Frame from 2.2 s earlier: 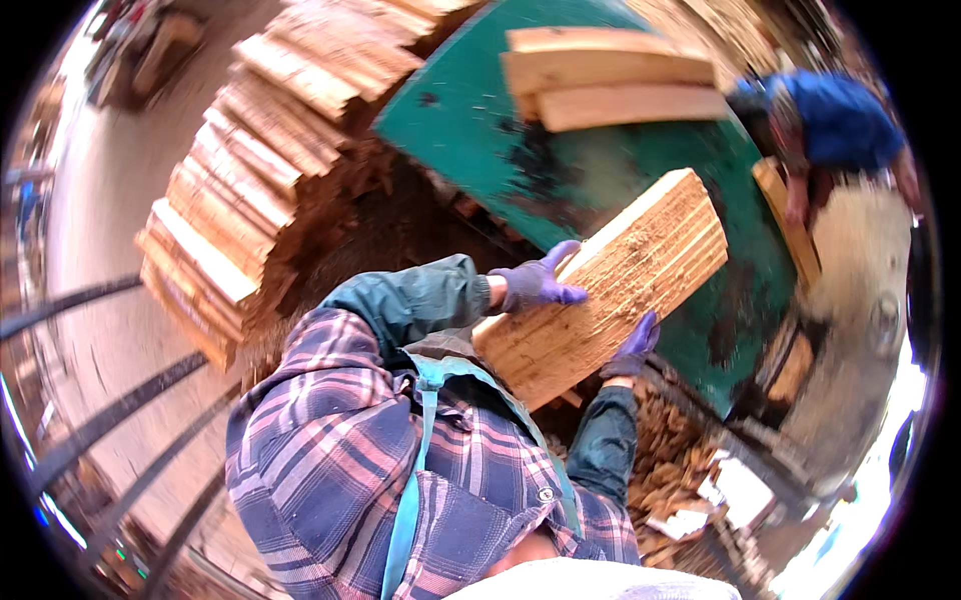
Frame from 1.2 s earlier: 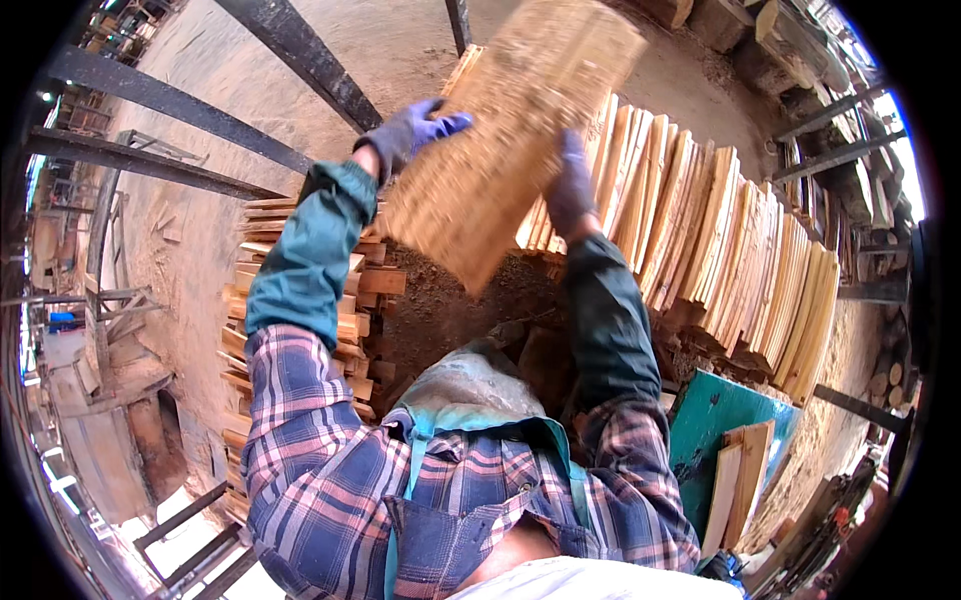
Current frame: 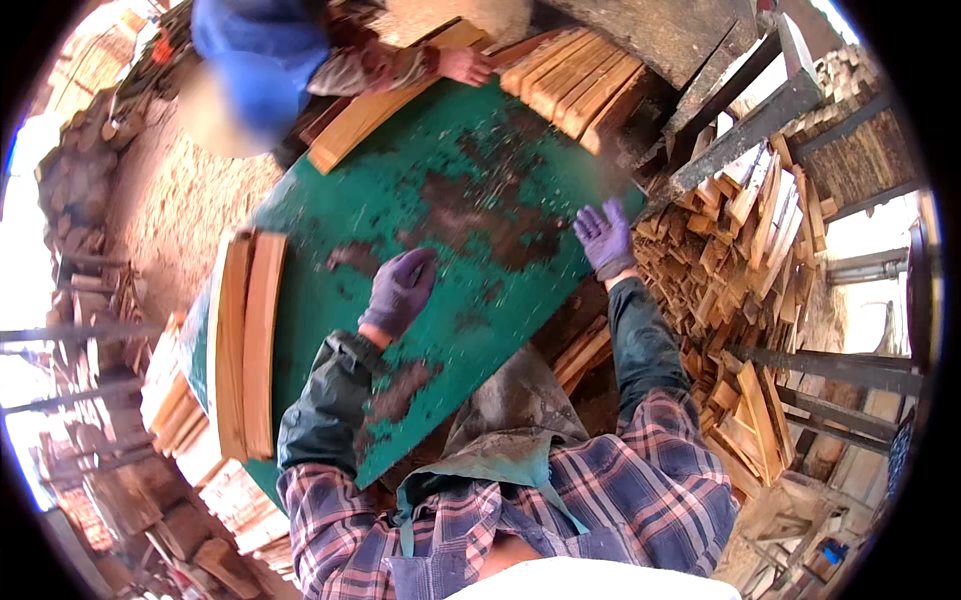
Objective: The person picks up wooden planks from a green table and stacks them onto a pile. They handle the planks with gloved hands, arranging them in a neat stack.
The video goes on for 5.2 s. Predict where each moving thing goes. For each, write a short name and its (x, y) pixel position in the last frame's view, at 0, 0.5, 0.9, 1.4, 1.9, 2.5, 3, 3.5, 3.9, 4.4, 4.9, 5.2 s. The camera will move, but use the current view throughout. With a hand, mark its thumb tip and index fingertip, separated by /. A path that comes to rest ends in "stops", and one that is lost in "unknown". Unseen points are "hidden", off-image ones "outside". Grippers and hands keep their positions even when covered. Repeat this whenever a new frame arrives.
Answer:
narrow wooden offcut with bark: (614, 111) (602, 102) (542, 273) (874, 218) hidden hidden hidden hidden hidden hidden hidden hidden
bundle of sawn wooden planks: (571, 79) (571, 79) (571, 79) (571, 79) (551, 69) (521, 241) (446, 358) (436, 429) (425, 437) (425, 437) (426, 452) (400, 504)
thin bark-edged wooden plank: hidden hidden outside outside (546, 1) (411, 386) (349, 491) outside (667, 584) hidden hidden hidden
left hand: (435, 270)/(433, 252) (499, 226)/(486, 183) (551, 317)/(527, 260) (692, 252)/(709, 199) (496, 97)/(448, 80) (563, 422)/(515, 376) (442, 479)/(402, 451) (438, 548)/(409, 511) (559, 520)/(564, 486) (332, 426)/(316, 403) (372, 502)/(352, 447) (372, 544)/(345, 505)
right hand: (615, 201)/(604, 200) (554, 125)/(555, 135) (455, 400)/(460, 370) (808, 227)/(798, 222) (589, 59)/(596, 75) (544, 234)/(560, 197) (445, 338)/(490, 286) (448, 369)/(468, 336) (636, 411)/(626, 403) (675, 245)/(667, 250) (462, 359)/(467, 338) (438, 466)/(416, 438)

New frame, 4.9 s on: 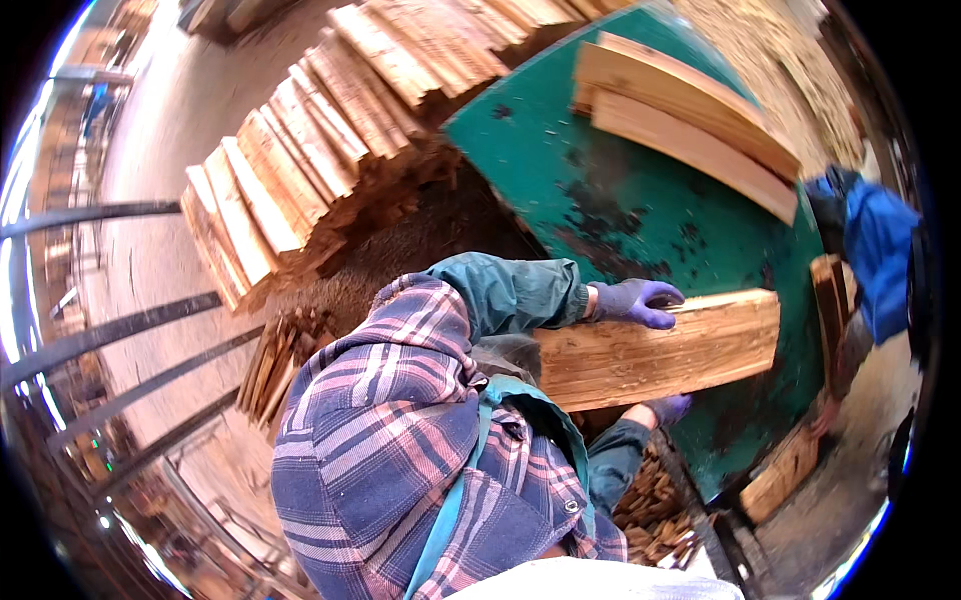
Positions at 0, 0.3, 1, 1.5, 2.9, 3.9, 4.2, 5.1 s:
bundle of sawn wooden planks: (658, 349) (599, 305) (327, 171) hidden hidden hidden hidden hidden
wooden edge slab: hidden hidden hidden hidden (784, 345) (826, 446) (841, 439) hidden
bundle of sawn wooden planks: (781, 472) (781, 472) (781, 472) (781, 472) (781, 472) (781, 472) (781, 472) (841, 275)
left hand: (672, 323)/(679, 299) (591, 280)/(594, 243) (361, 196)/(322, 188) (513, 122)/(511, 103) (771, 301)/(750, 247) (867, 453)/(891, 433) (866, 456)/(883, 437) (858, 247)/(848, 228)
right hand: (679, 369)/(681, 370) (577, 320)/(594, 301) (394, 200)/(410, 171) (495, 253)/(486, 253) (778, 385)/(780, 349) (828, 440)/(827, 438) (823, 428)/(826, 426) (852, 351)/(843, 343)

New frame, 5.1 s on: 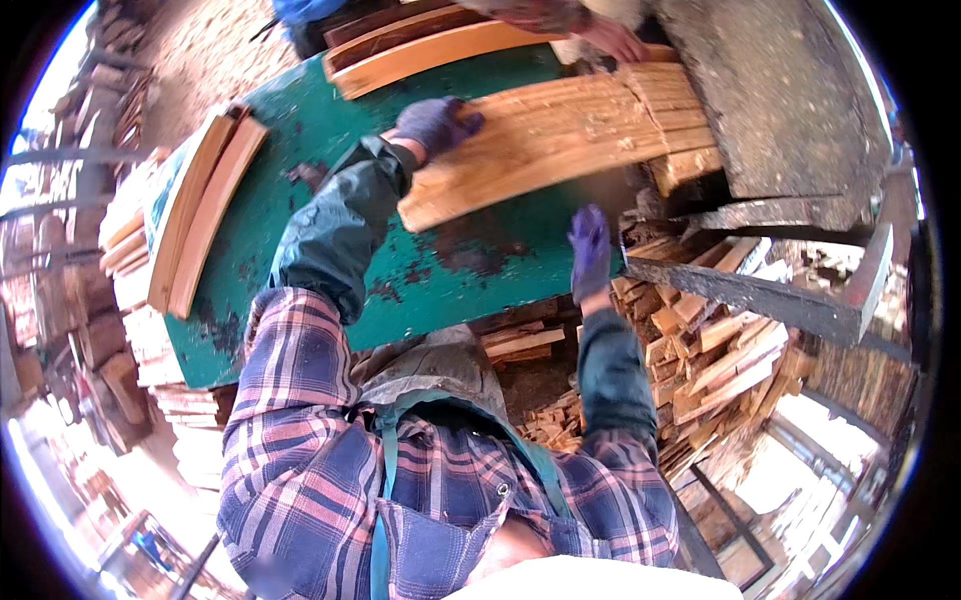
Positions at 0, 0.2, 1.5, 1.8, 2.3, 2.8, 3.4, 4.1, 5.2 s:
bundle of sawn wooden planks: (533, 142) (531, 216) (244, 370) (218, 374) (210, 364) hidden hidden hidden hidden
narrow wooden edge slab: (686, 168) (686, 168) (686, 168) (686, 168) (686, 168) (686, 168) (670, 59) (714, 200) hidden
bundle of sawn wooden planks: (668, 105) (668, 105) (668, 105) (668, 105) (668, 105) (668, 105) (668, 105) (668, 105) (611, 77)
left hand: (480, 121)/(464, 112) (470, 251)/(452, 224) (236, 387)/(229, 380) (228, 382)/(238, 406) (224, 377)/(222, 390) (439, 87)/(447, 73) (584, 91)/(572, 76) (541, 156)/(559, 115) (588, 150)/(556, 127)
right hand: (583, 217)/(588, 206) (582, 193)/(589, 197) (210, 371)/(210, 341) (216, 385)/(218, 350) (263, 401)/(269, 389) (494, 179)/(479, 180) (616, 62)/(608, 72) (765, 214)/(747, 197) (646, 64)/(662, 84)

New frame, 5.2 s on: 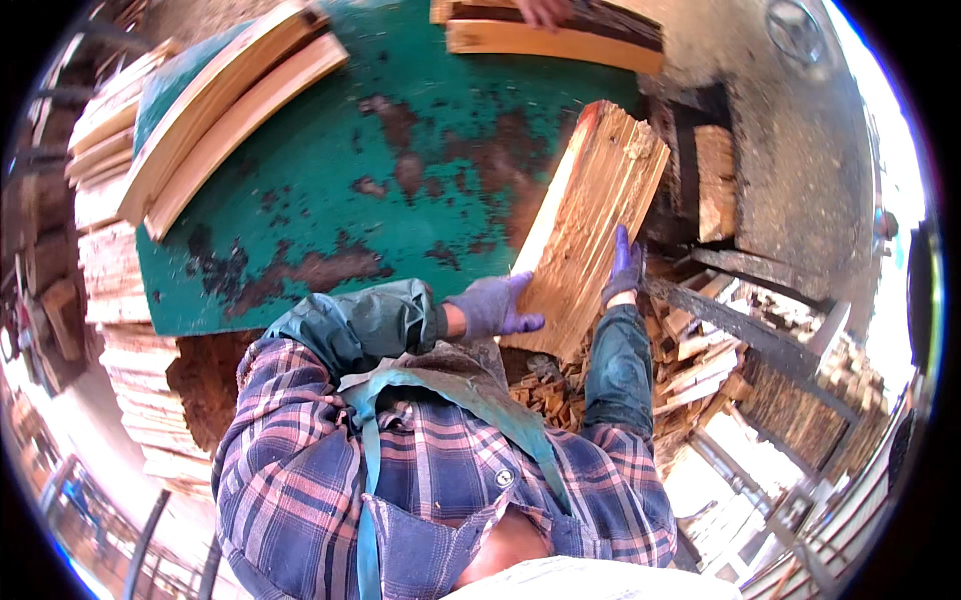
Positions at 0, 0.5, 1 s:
bundle of sawn wooden planks: (589, 225) (261, 289) (92, 343)
left hand: (542, 323)/(526, 276) (354, 312)/(347, 301) (213, 302)/(222, 289)
right hand: (624, 228)/(628, 235) (364, 218)/(387, 189) (186, 262)/(202, 238)

